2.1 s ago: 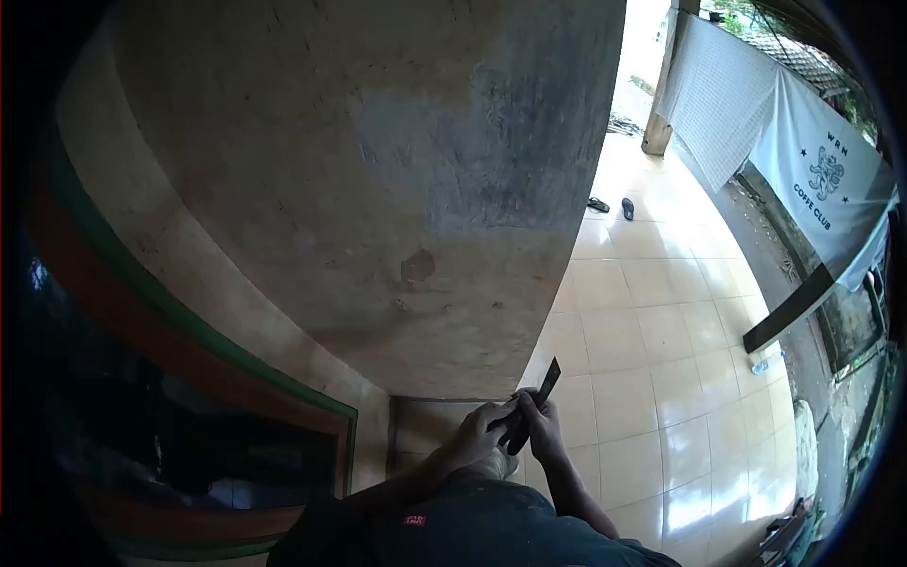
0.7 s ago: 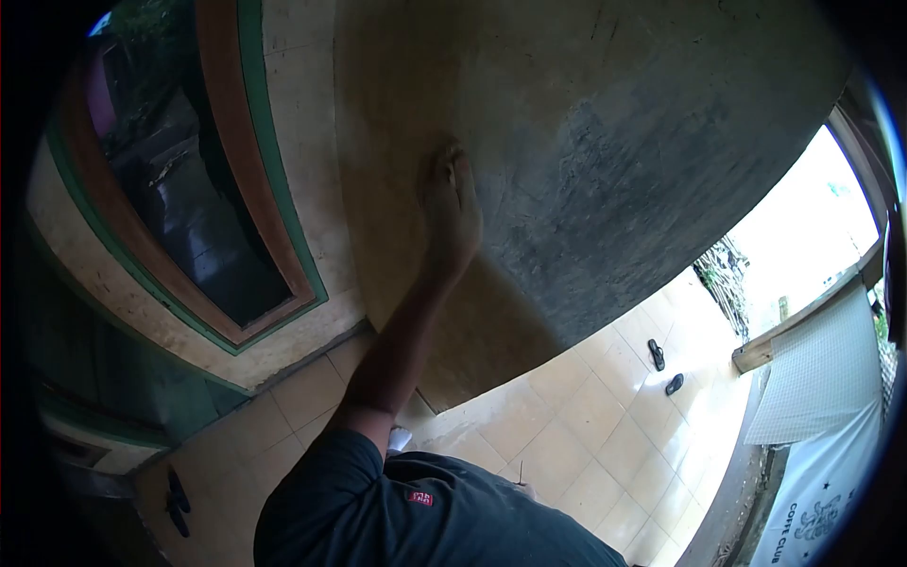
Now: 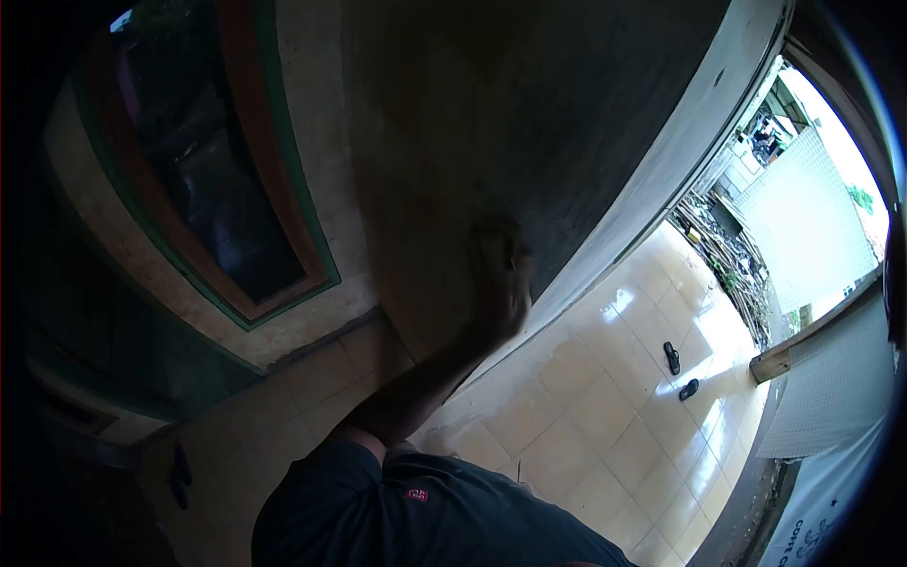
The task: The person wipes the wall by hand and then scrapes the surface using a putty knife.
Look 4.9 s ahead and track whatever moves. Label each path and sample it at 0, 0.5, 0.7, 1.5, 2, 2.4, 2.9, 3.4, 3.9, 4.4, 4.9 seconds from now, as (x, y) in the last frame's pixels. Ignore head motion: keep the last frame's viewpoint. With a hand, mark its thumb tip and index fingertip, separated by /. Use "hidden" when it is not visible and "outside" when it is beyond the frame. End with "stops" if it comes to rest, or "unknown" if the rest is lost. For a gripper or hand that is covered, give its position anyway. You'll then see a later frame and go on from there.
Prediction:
metal putty knife with dark handle: (519, 478) (527, 493) (531, 491) (534, 492) (526, 484) (530, 488) (526, 497) (524, 503) (518, 501) (473, 456) (366, 399)
left hand: (518, 244)/(507, 221) (471, 140)/(445, 116) (514, 192)/(486, 148) (512, 119)/(499, 76) (518, 220)/(503, 176) (485, 190)/(473, 148) (519, 232)/(507, 184) (546, 257)/(537, 203) (511, 189)/(501, 145) (417, 380)/(426, 366) (316, 359)/(305, 372)
right hand: (511, 485)/(507, 488) (511, 499)/(510, 497) (521, 497)/(517, 496) (512, 496)/(514, 495) (508, 487)/(509, 486) (523, 491)/(522, 492) (525, 492)/(524, 493) (527, 494)/(525, 495) (509, 502)/(507, 503) (467, 461)/(466, 452) (361, 418)/(377, 392)

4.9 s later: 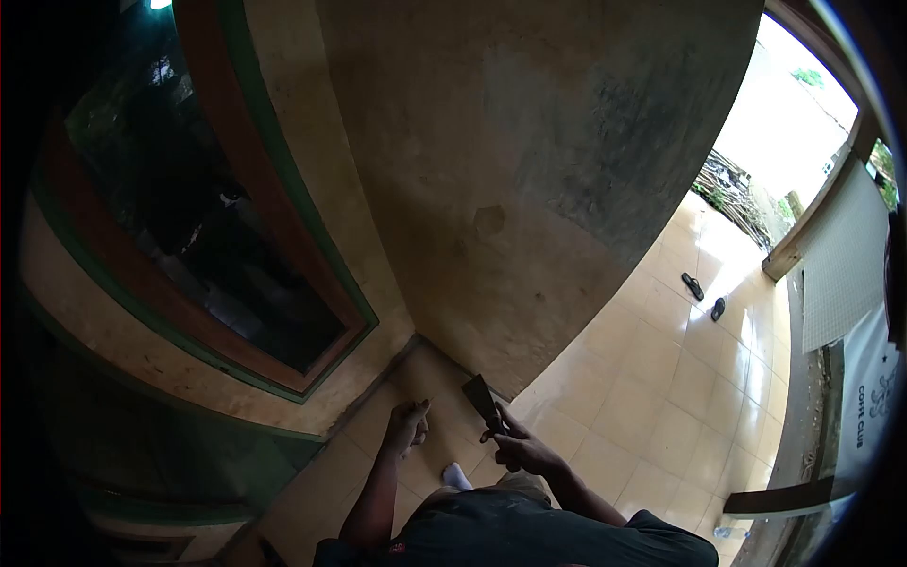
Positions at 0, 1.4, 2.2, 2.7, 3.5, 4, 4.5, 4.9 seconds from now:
metal putty knife with dark handle: (492, 417) (552, 190) (538, 173) (549, 157) (563, 150) (552, 164) (564, 147) (556, 165)
left hand: (427, 401)/(419, 418) (557, 245)/(551, 229) (549, 220)/(541, 211) (559, 201)/(554, 189) (572, 192)/(550, 183) (567, 206)/(546, 194) (573, 190)/(552, 179) (566, 201)/(546, 190)
right hand: (497, 436)/(496, 406) (528, 262)/(516, 264) (513, 245)/(500, 247) (529, 231)/(514, 239) (538, 214)/(522, 236) (535, 223)/(518, 241) (548, 221)/(530, 229) (543, 234)/(526, 256)

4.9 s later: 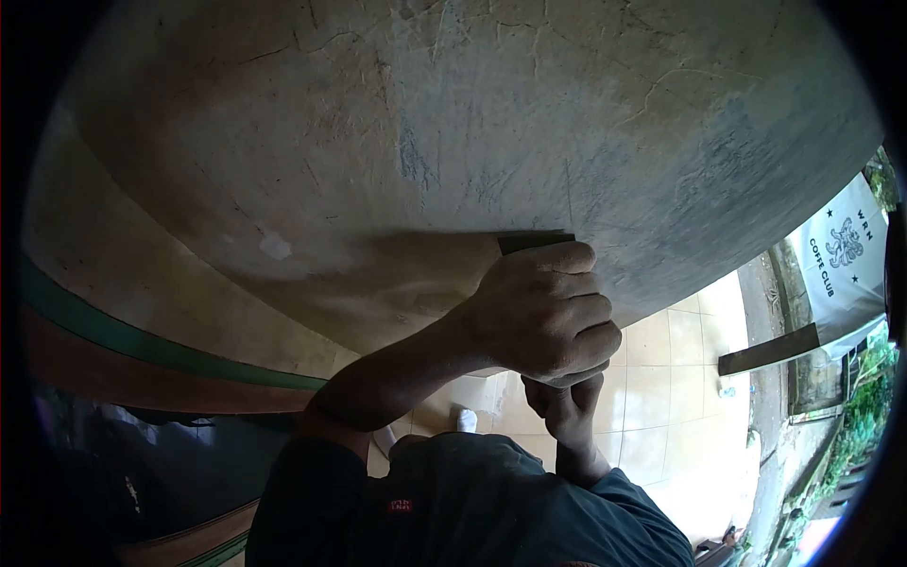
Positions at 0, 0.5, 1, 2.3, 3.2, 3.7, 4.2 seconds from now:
metal putty knife with dark handle: (537, 244) (529, 264) (527, 245) (538, 204) (530, 201) (510, 248) (514, 254)
left hand: (590, 333)/(565, 335) (593, 353)/(558, 348) (581, 345)/(552, 339) (609, 325)/(577, 321) (607, 315)/(574, 317) (578, 351)/(539, 350) (567, 353)/(540, 350)
right hand: (555, 365)/(532, 383) (552, 377)/(532, 398) (552, 362)/(531, 387) (565, 356)/(546, 369) (568, 351)/(545, 368) (542, 380)/(524, 394) (540, 380)/(523, 396)

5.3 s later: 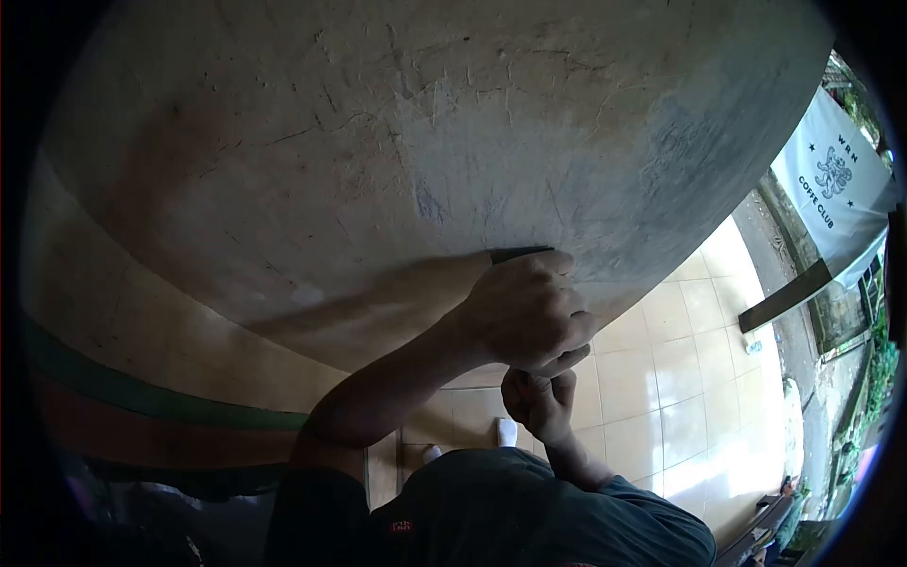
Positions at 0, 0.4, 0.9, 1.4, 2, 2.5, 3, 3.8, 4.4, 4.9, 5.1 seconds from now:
metal putty knife with dark handle: (522, 255) (520, 262) (532, 214) (509, 226) (563, 265) (548, 372) (552, 434) (561, 320) (559, 328) (597, 322) (574, 332)
left hand: (566, 332)/(548, 337) (564, 344)/(542, 346) (590, 311)/(564, 319) (563, 319)/(541, 326) (613, 335)/(599, 339) (571, 359)/(560, 366) (451, 412)/(457, 416) (348, 380)/(357, 384) (332, 326)/(337, 328) (332, 318)/(328, 313) (331, 321)/(329, 323)
right hand: (540, 366)/(516, 368) (535, 368)/(514, 382) (548, 350)/(527, 363) (531, 350)/(509, 346) (613, 362)/(599, 333) (569, 410)/(564, 369) (554, 463)/(564, 421) (563, 355)/(563, 310) (566, 365)/(547, 337) (588, 374)/(590, 329) (558, 374)/(590, 345)

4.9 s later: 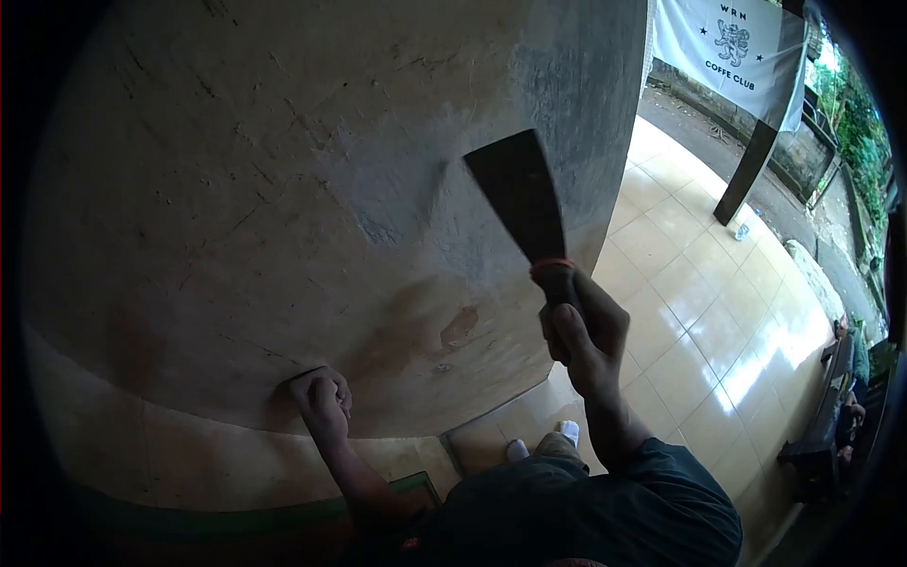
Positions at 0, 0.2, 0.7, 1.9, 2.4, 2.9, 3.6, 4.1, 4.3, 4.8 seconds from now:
metal putty knife with dark handle: (547, 255) (540, 281) (519, 285) (513, 261) (504, 238) (452, 165) (529, 270) (565, 289) (550, 258) (574, 294)
left hand: (327, 378)/(321, 374) (326, 380)/(326, 383) (330, 382)/(334, 388) (430, 413)/(443, 420) (598, 296)/(614, 274) (566, 234)/(547, 240) (552, 240)/(535, 260) (575, 263)/(564, 275) (557, 220)/(552, 230) (576, 260)/(575, 269)
right hand: (563, 304)/(546, 266) (548, 328)/(558, 283) (522, 333)/(511, 285) (522, 319)/(509, 256) (561, 336)/(539, 330) (549, 281)/(535, 298) (561, 316)/(545, 321) (588, 321)/(575, 324) (569, 287)/(562, 301) (590, 329)/(582, 336)

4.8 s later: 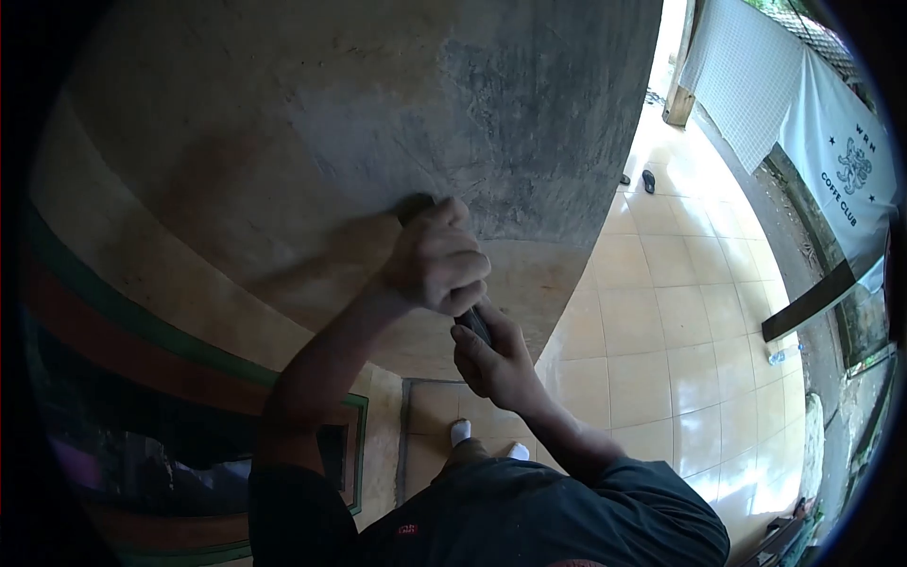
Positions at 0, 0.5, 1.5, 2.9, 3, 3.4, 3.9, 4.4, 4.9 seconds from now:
metal putty knife with dark handle: (453, 286) (437, 308) (478, 424) (445, 275) (446, 266) (443, 256) (441, 253) (430, 250) (454, 262)
left hand: (464, 257)/(456, 263) (417, 272)/(424, 287) (415, 349)/(419, 373) (441, 344)/(426, 336) (445, 332)/(434, 326) (441, 324)/(439, 317) (479, 322)/(461, 312) (484, 313)/(444, 313) (491, 314)/(470, 311)
right hand: (458, 328)/(453, 331) (447, 342)/(432, 321) (495, 451)/(480, 428) (455, 340)/(453, 350) (459, 334)/(454, 346) (454, 334)/(448, 347) (447, 336)/(440, 354) (446, 352)/(445, 351) (470, 343)/(466, 354)

